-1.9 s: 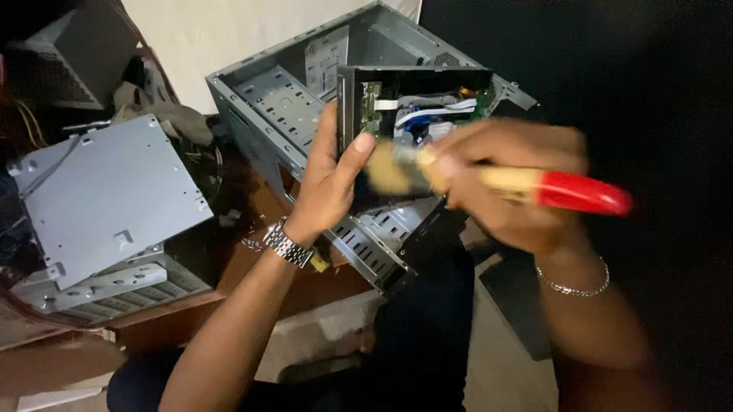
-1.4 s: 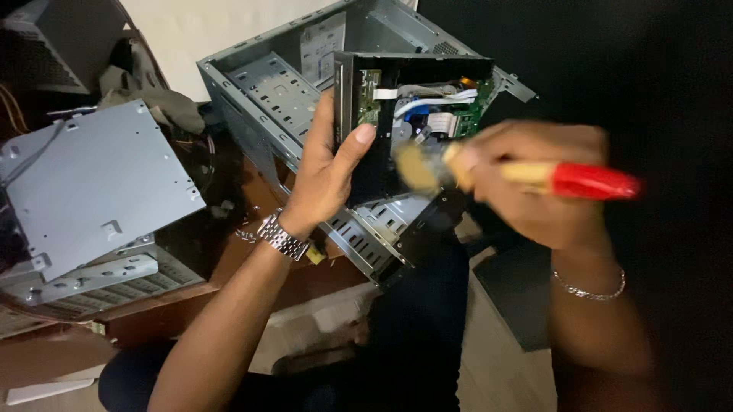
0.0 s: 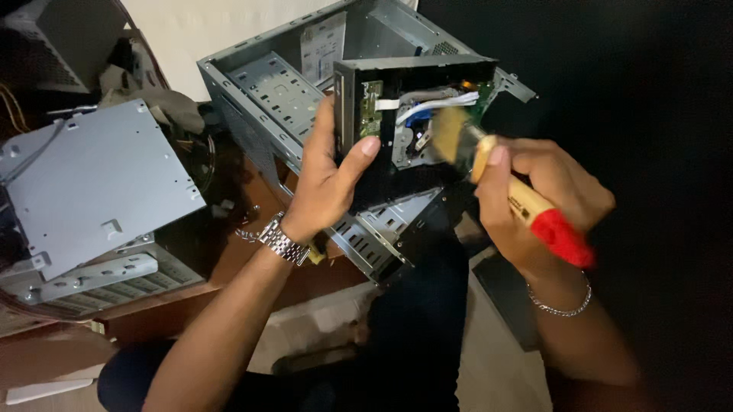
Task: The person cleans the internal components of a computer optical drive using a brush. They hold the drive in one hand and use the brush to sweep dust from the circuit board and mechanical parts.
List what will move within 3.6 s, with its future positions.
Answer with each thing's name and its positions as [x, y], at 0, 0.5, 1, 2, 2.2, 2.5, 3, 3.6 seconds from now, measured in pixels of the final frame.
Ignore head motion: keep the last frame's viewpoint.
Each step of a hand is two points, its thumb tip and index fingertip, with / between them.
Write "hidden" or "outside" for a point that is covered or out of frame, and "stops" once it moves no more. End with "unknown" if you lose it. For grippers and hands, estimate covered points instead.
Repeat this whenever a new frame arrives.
opened optical drive: [412, 130] [409, 135] [415, 131] [418, 134] [416, 133] [417, 139] [416, 144] [311, 237]
wooden paintbrush with red handle tip: [510, 189] [567, 191] [555, 188] [504, 186] [557, 147] [531, 148] [517, 185] [510, 341]
left hand: [371, 139]/[359, 94] [369, 144]/[357, 97] [368, 140]/[359, 92] [365, 146]/[354, 96] [364, 145]/[355, 98] [362, 147]/[355, 104] [367, 159]/[357, 115] [254, 287]/[250, 248]
right hand: [481, 150]/[488, 170] [530, 150]/[535, 164] [537, 142]/[542, 166] [459, 168]/[472, 148] [500, 133]/[502, 124] [483, 130]/[495, 121] [491, 162]/[500, 158] [511, 323]/[471, 362]

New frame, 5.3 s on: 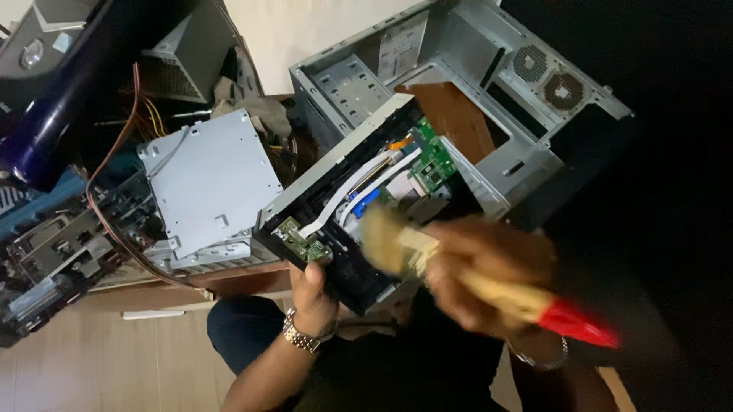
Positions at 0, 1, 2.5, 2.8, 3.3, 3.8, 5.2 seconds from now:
opened optical drive: [369, 204] [352, 209] [355, 208] [349, 213] [357, 208] [354, 213] [348, 222]
wooden paintbrush with red handle tip: [487, 285] [410, 267] [450, 222] [433, 248] [458, 218] [433, 254] [424, 264]
left hand: [314, 269]/[308, 221] [307, 285]/[285, 227] [352, 284]/[317, 234] [349, 279]/[327, 236] [362, 279]/[333, 240] [363, 288]/[347, 279] [350, 289]/[370, 277]
right hand: [446, 262]/[456, 238] [355, 238]/[361, 219] [395, 199]/[412, 172] [376, 219]/[389, 209] [401, 197]/[417, 172] [379, 225]/[393, 215] [371, 237]/[391, 225]

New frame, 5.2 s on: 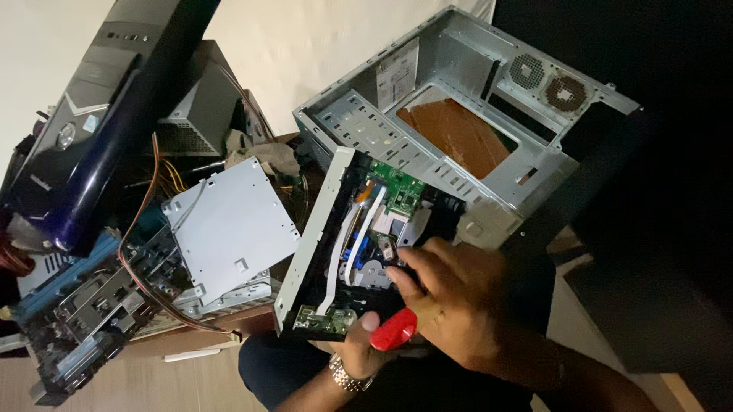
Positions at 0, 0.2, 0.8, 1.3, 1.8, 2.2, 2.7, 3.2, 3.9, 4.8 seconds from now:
opened optical drive: [366, 250] [371, 243] [372, 245] [405, 252] [434, 221] [442, 221] [449, 219] [443, 212] [449, 210] [449, 215]
wooden paintbrush with red handle tip: [441, 292] [452, 274] [452, 280] [541, 236] [544, 201] [544, 203] [565, 210] [566, 206] [556, 245] [558, 239]
left hand: [375, 317]/[394, 303] [409, 343]/[385, 305] [383, 322]/[384, 305] [378, 317]/[344, 264] [374, 229]/[352, 196] [383, 222]/[347, 194] [434, 253]/[393, 184] [474, 244]/[462, 220] [497, 244]/[465, 224] [470, 254]/[454, 232]
right hand: [385, 270]/[403, 257] [402, 246]/[416, 234] [403, 253]/[415, 237] [482, 225]/[501, 180] [493, 190]/[505, 212] [498, 198]/[541, 215] [519, 201]/[517, 182] [512, 203]/[512, 177] [515, 231]/[516, 217] [518, 218]/[515, 217]

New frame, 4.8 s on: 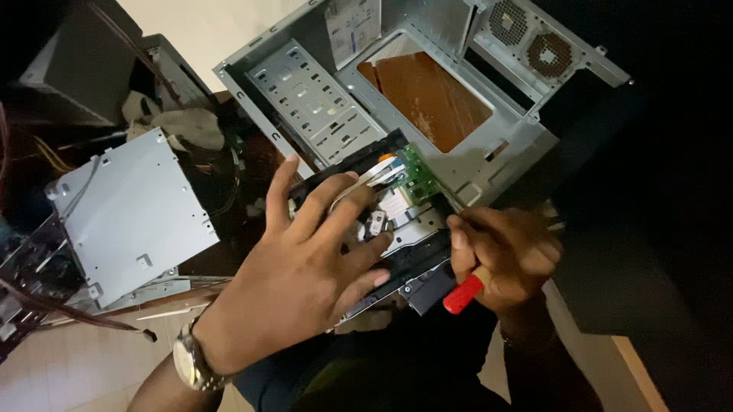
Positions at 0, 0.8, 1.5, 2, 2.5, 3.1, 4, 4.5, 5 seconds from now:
opened optical drive: [376, 223] [356, 230] [362, 223] [349, 226] [327, 219] [324, 218] [334, 219] [343, 223] [342, 232]
wooden paintbrush with red handle tip: [499, 259] [486, 280] [454, 347] [449, 302] [407, 321] [402, 307] [404, 322] [454, 262] [475, 242]
left hand: [390, 278]/[379, 244] [324, 277]/[331, 246] [359, 322]/[315, 268] [367, 300]/[355, 295] [355, 306]/[343, 306] [356, 300]/[318, 271] [352, 295]/[334, 271] [359, 299]/[329, 266] [323, 283]/[312, 234]
right hand: [457, 229]/[455, 227] [452, 239]/[449, 227] [383, 286]/[395, 276] [388, 262]/[397, 239] [343, 278]/[358, 267] [347, 263]/[357, 251] [350, 266]/[359, 259] [386, 227]/[418, 213] [416, 219]/[432, 198]

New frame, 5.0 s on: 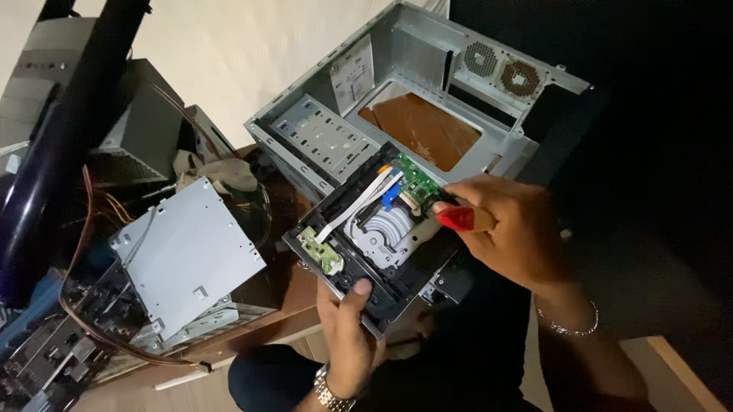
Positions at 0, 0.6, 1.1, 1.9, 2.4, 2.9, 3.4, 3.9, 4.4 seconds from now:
opened optical drive: [376, 235] [381, 233] [389, 220] [386, 216] [393, 205] [396, 207] [384, 212] [387, 210] [384, 224]
wooden paintbrush with red handle tip: [493, 222] [494, 216] [470, 208] [454, 216] [467, 186] [469, 199] [449, 221] [476, 165] [483, 213]
left hand: [365, 282]/[346, 247] [340, 280]/[319, 320] [420, 319]/[384, 190] [452, 300]/[389, 190] [452, 293]/[384, 184] [454, 290]/[391, 182] [438, 261]/[385, 175] [447, 291]/[379, 181] [428, 313]/[417, 211]
right hand: [439, 211]/[449, 192] [457, 215]/[450, 188] [442, 210]/[451, 205] [420, 220]/[443, 229] [441, 187]/[465, 192] [449, 213]/[451, 201] [407, 223]/[437, 227] [437, 175]/[441, 152] [452, 208]/[431, 185]

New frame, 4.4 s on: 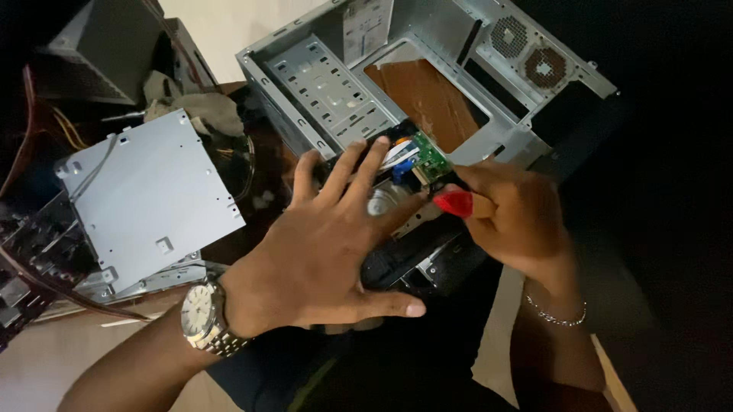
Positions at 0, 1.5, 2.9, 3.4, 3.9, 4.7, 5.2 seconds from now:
opened optical drive: [387, 204] [404, 195] [375, 212] [349, 183] [337, 201] [339, 205] [322, 214]
wooden paintbrush with red handle tip: [493, 208] [505, 194] [466, 280] [620, 257] [480, 257] [466, 287] [456, 317]
left hand: [426, 310]/[429, 196] [422, 225]/[413, 166] [373, 296]/[274, 221] [311, 237]/[269, 171] [330, 279]/[265, 215] [324, 280]/[269, 217] [319, 299]/[254, 234]
right hand: [461, 197]/[443, 168] [472, 187]/[471, 181] [408, 222]/[419, 211] [596, 266]/[555, 188] [399, 245]/[409, 228] [389, 248]/[409, 236] [409, 283]/[435, 266]

